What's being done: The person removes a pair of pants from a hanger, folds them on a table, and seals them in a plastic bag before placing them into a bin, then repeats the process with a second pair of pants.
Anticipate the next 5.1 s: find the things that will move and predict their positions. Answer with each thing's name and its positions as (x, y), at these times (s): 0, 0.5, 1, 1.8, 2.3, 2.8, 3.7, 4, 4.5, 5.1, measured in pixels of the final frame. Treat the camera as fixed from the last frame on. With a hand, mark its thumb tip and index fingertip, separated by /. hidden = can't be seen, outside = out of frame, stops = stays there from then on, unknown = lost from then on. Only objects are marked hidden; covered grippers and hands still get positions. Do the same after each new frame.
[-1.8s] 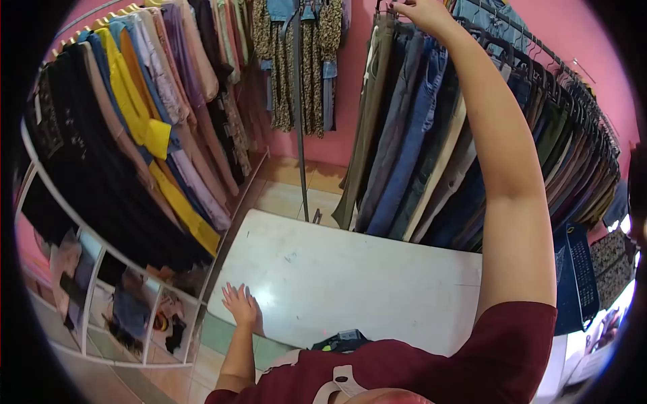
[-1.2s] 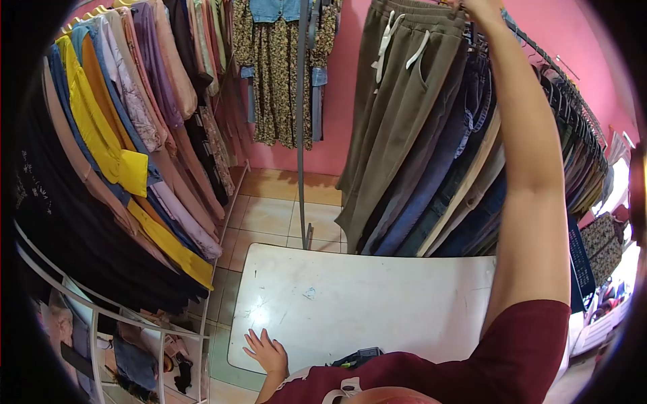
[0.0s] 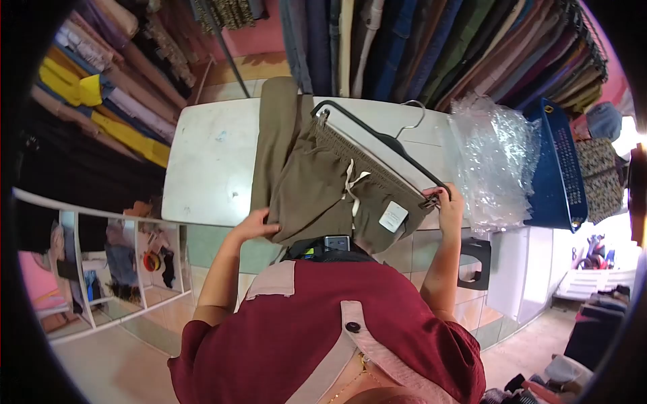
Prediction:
olive green drawstring pants: (329, 182) (311, 196) (309, 178) (294, 153) (294, 153) (294, 153) (342, 191) (333, 197) (335, 200) (343, 102)
black clip hanger: (389, 143) (349, 161) (345, 150) outside hidden hidden hidden hidden hidden hidden
left hand: (279, 229)/(279, 215) (279, 164)/(283, 149) (276, 150)/(272, 146) (253, 180)/(251, 157) (249, 189)/(253, 179) (247, 188)/(252, 181) (347, 214)/(340, 199) (363, 188)/(337, 151) (373, 188)/(355, 180) (288, 7)/(308, 4)
right hand: (442, 187)/(436, 188) (413, 179)/(410, 180) (412, 176)/(421, 170) outside unknown

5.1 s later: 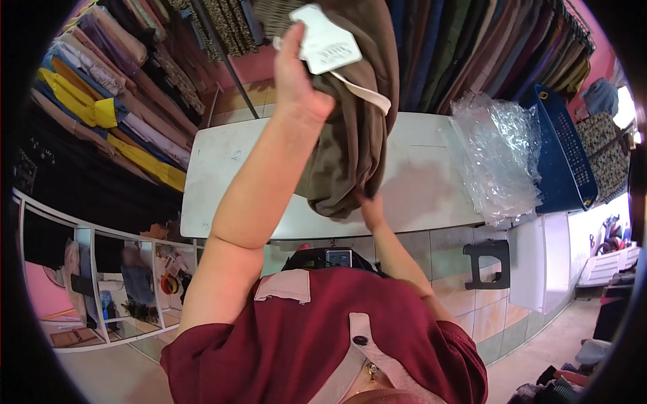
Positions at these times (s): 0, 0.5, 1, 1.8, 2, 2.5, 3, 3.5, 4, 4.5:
olive green drawstring pants: (349, 111) (270, 112) (279, 184) (283, 183) (288, 173) (307, 191) (304, 192) (309, 185) (319, 192) (330, 193)
left hand: (295, 24)/(310, 21) (168, 158)/(182, 150) (190, 197)/(177, 190) (184, 151)/(186, 143) (165, 160)/(165, 156) (176, 201)/(173, 203) (176, 191)/(184, 191) (167, 181)/(175, 177) (187, 202)/(197, 208) (183, 204)/(191, 209)
right hand: (356, 193)/(368, 182) (370, 81)/(373, 56) (367, 187)/(377, 170) (410, 122)/(410, 120) (430, 121)/(429, 115) (438, 175)/(446, 171) (427, 172)/(431, 163) (463, 175)/(465, 177) (453, 199)/(448, 200) (465, 205)/(467, 213)

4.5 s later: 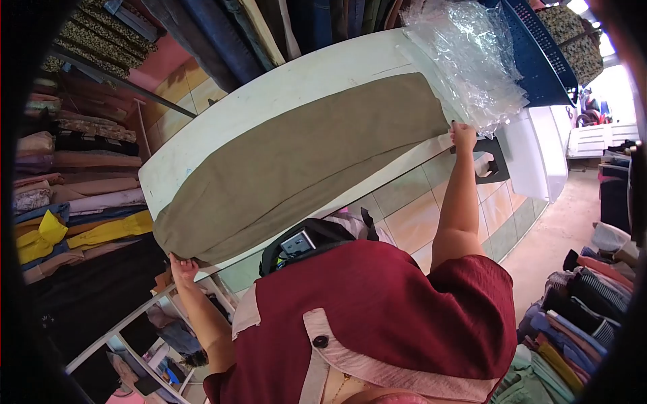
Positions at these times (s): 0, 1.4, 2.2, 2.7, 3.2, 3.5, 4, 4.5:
olive green drawstring pants: (303, 162) (278, 182) (219, 116) (270, 142) stops
left hand: (169, 251)/(178, 250) (185, 260)/(187, 264) (101, 237)/(104, 228) (220, 190)/(197, 179) (245, 182)/(229, 166) (214, 145)/(209, 131) (207, 144)/(201, 139) (208, 140)/(200, 131)
right hand: (451, 121)/(455, 127) (447, 131)/(452, 134) (474, 29)/(472, 27) (335, 116)/(330, 95) (395, 86)/(406, 74) (289, 138)/(274, 122) (360, 82)/(361, 64) (324, 92)/(320, 72)

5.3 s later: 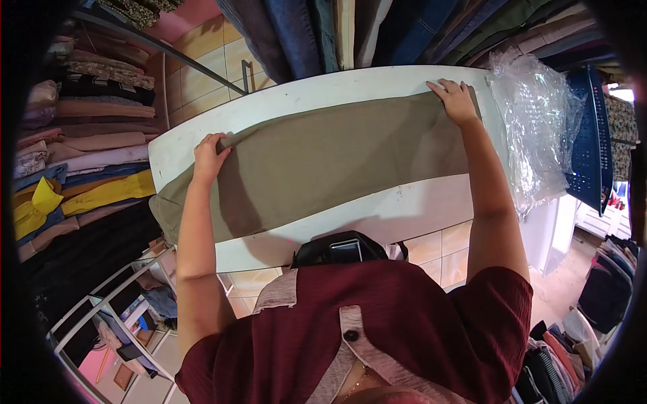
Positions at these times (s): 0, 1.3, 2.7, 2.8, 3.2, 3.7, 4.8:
olive green drawstring pants: (323, 157) (335, 157) (341, 161) (347, 167) (311, 192) (265, 195) (259, 196)
left hand: (228, 150)/(223, 132) (233, 174)/(241, 158) (334, 159)/(325, 136) (381, 153)/(374, 133) (397, 156)/(399, 148) (237, 183)/(241, 172) (265, 186)/(252, 164)
right hand: (447, 96)/(434, 83) (445, 107)/(438, 93) (467, 130)/(476, 129) (468, 133)/(477, 126) (447, 179)/(436, 162) (387, 168)/(383, 157) (325, 150)/(325, 133)

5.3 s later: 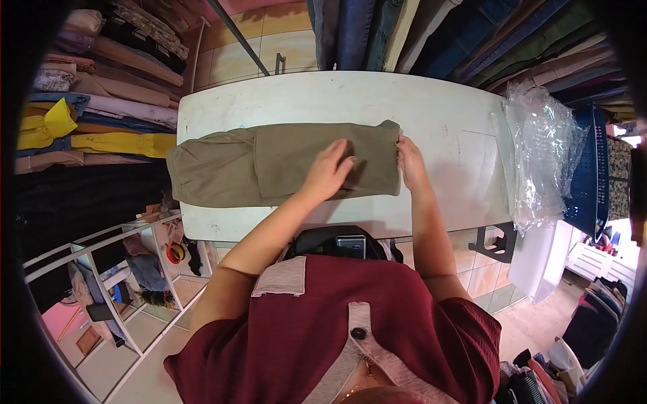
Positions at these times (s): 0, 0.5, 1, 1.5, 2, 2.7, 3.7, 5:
olive green drawstring pants: (291, 162) (316, 167) (313, 161) (307, 163) (301, 161) (301, 157) (326, 136) (332, 143)
left hand: (349, 159)/(343, 140) (393, 155)/(399, 148) (255, 140)/(260, 128) (264, 136)/(260, 125) (252, 139)/(238, 127) (279, 148)/(274, 124) (269, 176)/(262, 170) (294, 151)/(289, 130)
right hand: (394, 147)/(392, 138) (434, 160)/(424, 146) (360, 177)/(360, 152) (351, 156)/(354, 135) (342, 150)/(341, 129) (327, 152)/(329, 127) (398, 177)/(402, 157) (354, 158)/(360, 135)

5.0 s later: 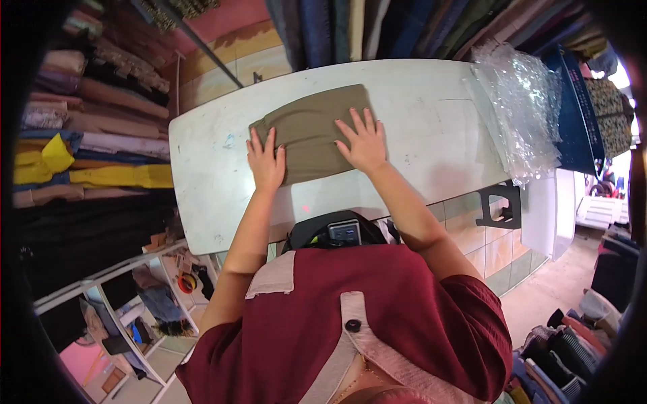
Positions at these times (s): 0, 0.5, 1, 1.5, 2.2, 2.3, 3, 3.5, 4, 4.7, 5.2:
olive green drawstring pants: (315, 133) (374, 129) (455, 129) stops
clear plastic bag: (518, 111) (518, 111) (521, 106) (549, 74) (424, 96) (414, 106) (331, 144) (329, 156) (331, 158) (333, 158) (319, 142)
left hand: (282, 148)/(274, 129) (328, 150)/(317, 129) (392, 155)/(387, 138) (312, 207)/(304, 198) (287, 128)/(321, 116) (278, 126)/(319, 116) (266, 169)/(255, 150) (266, 183)/(255, 168) (259, 117)/(258, 117) (294, 153)/(275, 129) (262, 137)/(249, 123)
right hand: (339, 143)/(340, 121) (435, 120)/(434, 110) (537, 83)/(543, 76) (535, 43)/(532, 41) (468, 109)/(468, 105) (456, 112)/(454, 109) (405, 117)/(398, 110) (344, 174)/(340, 150) (343, 176)/(338, 153) (377, 100)/(380, 86) unknown

